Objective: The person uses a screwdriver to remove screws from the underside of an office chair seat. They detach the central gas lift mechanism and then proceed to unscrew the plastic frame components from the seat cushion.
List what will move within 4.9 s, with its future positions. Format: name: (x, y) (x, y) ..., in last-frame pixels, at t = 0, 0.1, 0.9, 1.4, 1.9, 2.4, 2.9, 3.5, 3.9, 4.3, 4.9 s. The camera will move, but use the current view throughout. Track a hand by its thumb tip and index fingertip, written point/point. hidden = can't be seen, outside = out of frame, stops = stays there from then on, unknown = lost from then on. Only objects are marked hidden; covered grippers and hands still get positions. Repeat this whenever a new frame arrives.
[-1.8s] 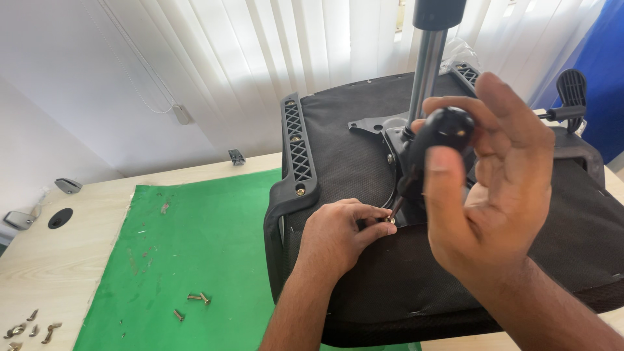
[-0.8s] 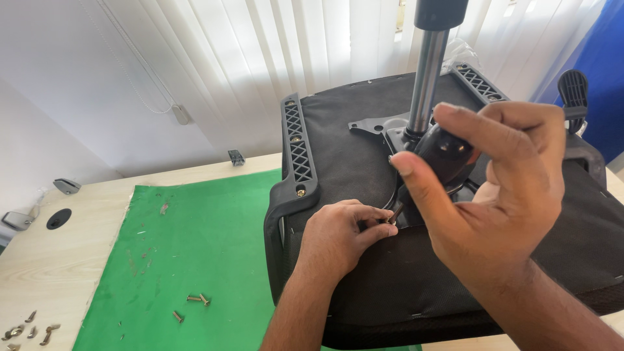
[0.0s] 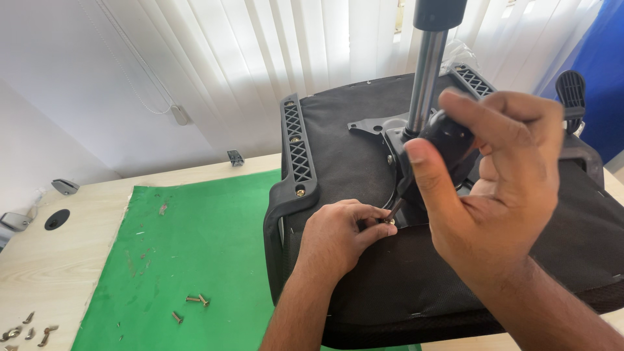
black-handled screwdriver: (434, 155) (433, 157) (438, 158) (429, 158) (423, 151) (429, 162) (440, 164) (422, 157) (445, 159) (451, 154) (446, 153)
right hand: (424, 147)/(455, 106) (443, 153)/(469, 105) (443, 151)/(458, 108) (445, 141)/(452, 103) (433, 146)/(459, 99) (429, 154)/(450, 115) (426, 147)/(455, 101) (438, 153)/(466, 99) (475, 148)/(482, 107) (473, 141)/(499, 104) (460, 140)/(495, 104)

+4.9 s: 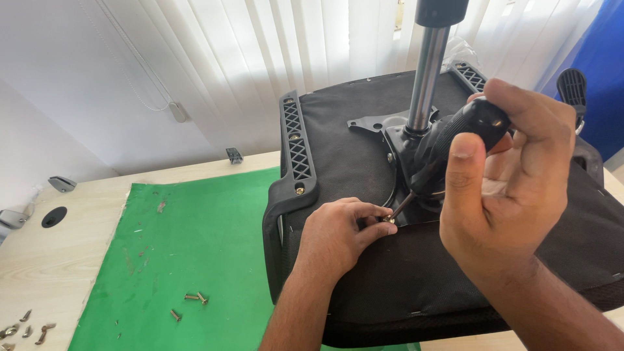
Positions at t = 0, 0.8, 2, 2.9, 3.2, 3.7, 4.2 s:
black-handled screwdriver: (447, 151) (451, 152) (425, 149) (434, 152) (435, 148) (428, 156) (442, 152)
right hand: (461, 138)/(497, 102) (463, 141)/(502, 105) (438, 143)/(460, 100) (423, 144)/(460, 88) (437, 145)/(483, 92) (434, 149)/(449, 105) (429, 144)/(457, 97)

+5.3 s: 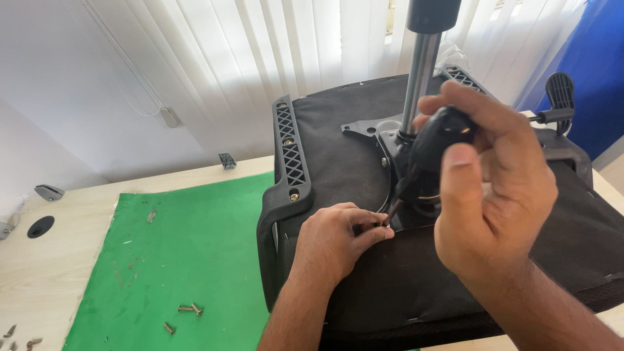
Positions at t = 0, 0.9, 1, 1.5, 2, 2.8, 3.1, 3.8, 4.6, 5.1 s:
black-handled screwdriver: (426, 157) (439, 160) (435, 154) (436, 156) (439, 159) (422, 161) (437, 166) (446, 162) (443, 158) (434, 175)
right hand: (442, 147)/(448, 104) (423, 143)/(457, 100) (433, 136)/(472, 91) (454, 146)/(472, 102) (457, 151)/(487, 99) (437, 159)/(479, 101) (460, 152)/(477, 107) (467, 149)/(490, 113) (457, 142)/(486, 104) (414, 171)/(463, 133)

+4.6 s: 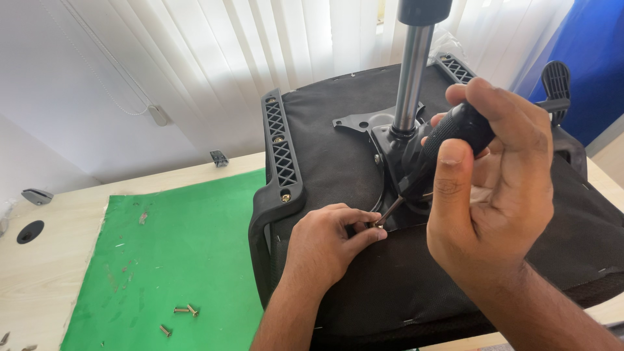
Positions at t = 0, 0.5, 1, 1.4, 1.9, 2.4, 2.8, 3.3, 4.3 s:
black-handled screwdriver: (435, 154) (426, 172) (421, 165) (444, 167) (434, 171) (444, 165) (447, 164) (440, 160) (406, 172)
right hand: (449, 137)/(478, 96) (406, 169)/(455, 127) (408, 167)/(462, 117) (431, 165)/(483, 113) (416, 167)/(472, 121) (436, 161)/(492, 118) (441, 161)/(500, 123) (436, 153)/(481, 112) (398, 177)/(440, 129)

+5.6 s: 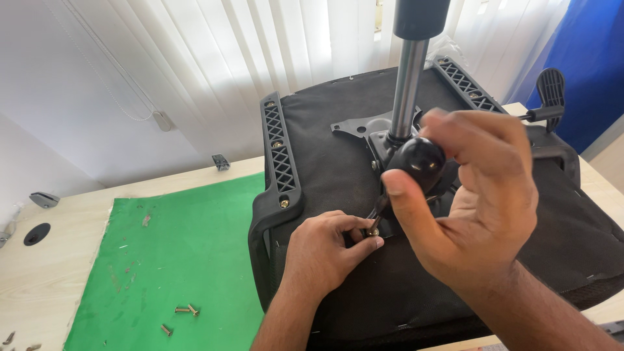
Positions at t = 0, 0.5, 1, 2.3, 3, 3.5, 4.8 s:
black-handled screwdriver: (407, 176) (414, 192) (399, 175) (410, 180) (405, 183) (415, 185) (402, 176)
right hand: (399, 175)/(438, 129) (404, 206)/(439, 138) (404, 183)/(416, 137) (412, 186)/(441, 137) (398, 178)/(438, 124) (386, 184)/(427, 134) (405, 183)/(423, 132)

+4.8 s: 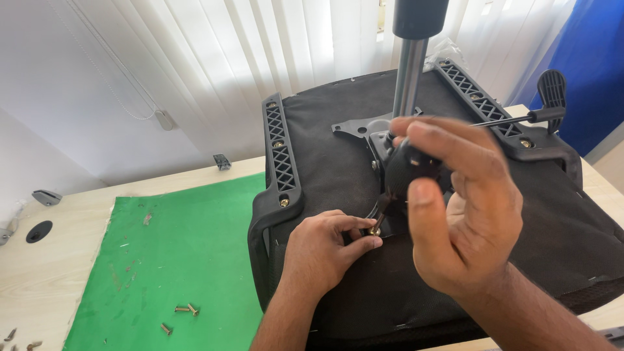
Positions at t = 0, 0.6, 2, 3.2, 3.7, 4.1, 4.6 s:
black-handled screwdriver: (402, 176) (412, 191) (403, 185) (402, 178) (403, 176) (406, 176) (408, 184)
right hand: (404, 184)/(423, 133) (375, 193)/(424, 137) (379, 190)/(413, 133) (391, 189)/(423, 137) (398, 192)/(433, 140) (401, 189)/(446, 126) (386, 197)/(429, 135)

